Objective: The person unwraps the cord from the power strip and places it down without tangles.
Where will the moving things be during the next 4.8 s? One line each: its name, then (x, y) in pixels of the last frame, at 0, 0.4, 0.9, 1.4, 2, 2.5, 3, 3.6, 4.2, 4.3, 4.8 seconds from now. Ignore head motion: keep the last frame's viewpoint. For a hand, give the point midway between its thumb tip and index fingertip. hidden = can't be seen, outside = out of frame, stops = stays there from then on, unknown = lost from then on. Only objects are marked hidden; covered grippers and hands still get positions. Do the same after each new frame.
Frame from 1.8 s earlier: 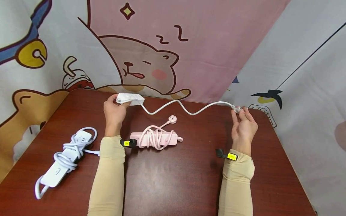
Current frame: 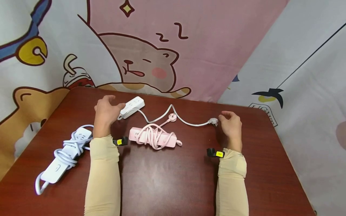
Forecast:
pink power strip: (153, 137) (153, 137) (153, 137) (153, 136) (160, 123) (169, 108) (177, 102) (174, 98) (176, 97) (176, 98) (175, 102)
left hand: (122, 100) (133, 106) (137, 132) (141, 133) (145, 121) (151, 105) (159, 100) (159, 98) (164, 98) (164, 98) (164, 101)
right hand: (224, 113) (196, 121) (174, 137) (174, 136) (186, 120) (197, 110) (203, 105) (208, 99) (176, 115) (176, 116) (191, 107)

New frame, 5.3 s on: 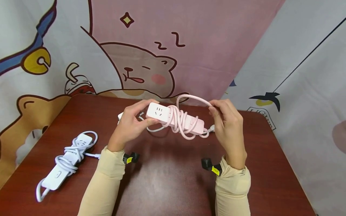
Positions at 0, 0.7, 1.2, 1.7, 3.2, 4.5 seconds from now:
pink power strip: (176, 119) (164, 108) (156, 102) (153, 99) (159, 110) (156, 110)
left hand: (163, 112) (146, 101) (138, 98) (136, 96) (144, 103) (141, 102)
right hand: (213, 105) (212, 107) (210, 112) (205, 117) (221, 107) (224, 107)

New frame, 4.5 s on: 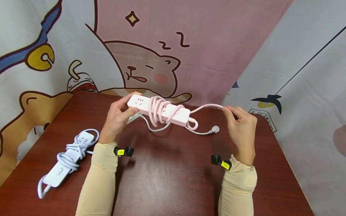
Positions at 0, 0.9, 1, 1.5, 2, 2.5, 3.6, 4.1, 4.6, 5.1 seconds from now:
pink power strip: (159, 110) (147, 96) (146, 96) (143, 93) (144, 94) (146, 96) (142, 95) (144, 96) (152, 102) (156, 108)
left hand: (144, 101) (132, 92) (131, 92) (128, 92) (129, 92) (130, 92) (127, 92) (129, 93) (137, 96) (141, 100)
right hand: (227, 108) (230, 121) (232, 122) (232, 129) (229, 124) (189, 112) (178, 114) (184, 113) (195, 108) (203, 105)

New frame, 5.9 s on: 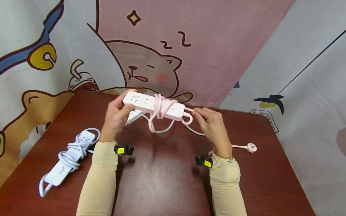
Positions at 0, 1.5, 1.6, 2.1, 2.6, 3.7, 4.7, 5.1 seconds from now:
pink power strip: (154, 106) (149, 97) (149, 97) (152, 102) (152, 104) (143, 95) stops
left hand: (139, 96) (133, 92) (133, 92) (138, 95) (137, 95) (127, 90) stops
right hand: (196, 112) (191, 126) (194, 123) (216, 106) (231, 101) (224, 120) (169, 123) (162, 132)

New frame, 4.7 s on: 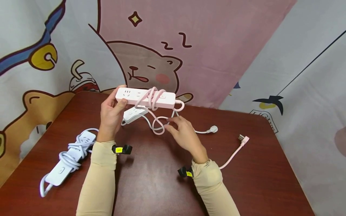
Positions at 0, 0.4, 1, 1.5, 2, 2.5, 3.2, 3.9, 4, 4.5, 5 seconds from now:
pink power strip: (146, 98) (145, 97) (146, 97) (146, 97) (148, 98) (152, 104) (155, 108) (156, 108) (155, 107) (147, 98) (141, 91)
left hand: (130, 91) (128, 91) (131, 92) (131, 92) (133, 92) (137, 94) (141, 98) (141, 101) (140, 99) (131, 93) (125, 89)
right hand: (170, 124) (163, 132) (163, 149) (183, 126) (197, 110) (210, 104) (214, 103) (213, 107) (212, 108) (205, 114) (199, 123)

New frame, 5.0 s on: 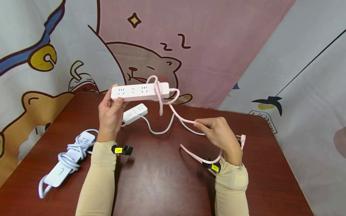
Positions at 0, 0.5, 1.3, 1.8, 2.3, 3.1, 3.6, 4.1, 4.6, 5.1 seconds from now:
pink power strip: (141, 92) (140, 91) (147, 100) (148, 100) (152, 103) (147, 102) (145, 101) (148, 102) (141, 99) (142, 101)
left hand: (124, 90) (124, 89) (132, 93) (133, 93) (138, 95) (132, 94) (129, 93) (132, 93) (125, 91) (125, 92)
right hand: (198, 123) (197, 128) (227, 102) (218, 107) (200, 114) (202, 110) (197, 112) (180, 118) (192, 110) (195, 108)

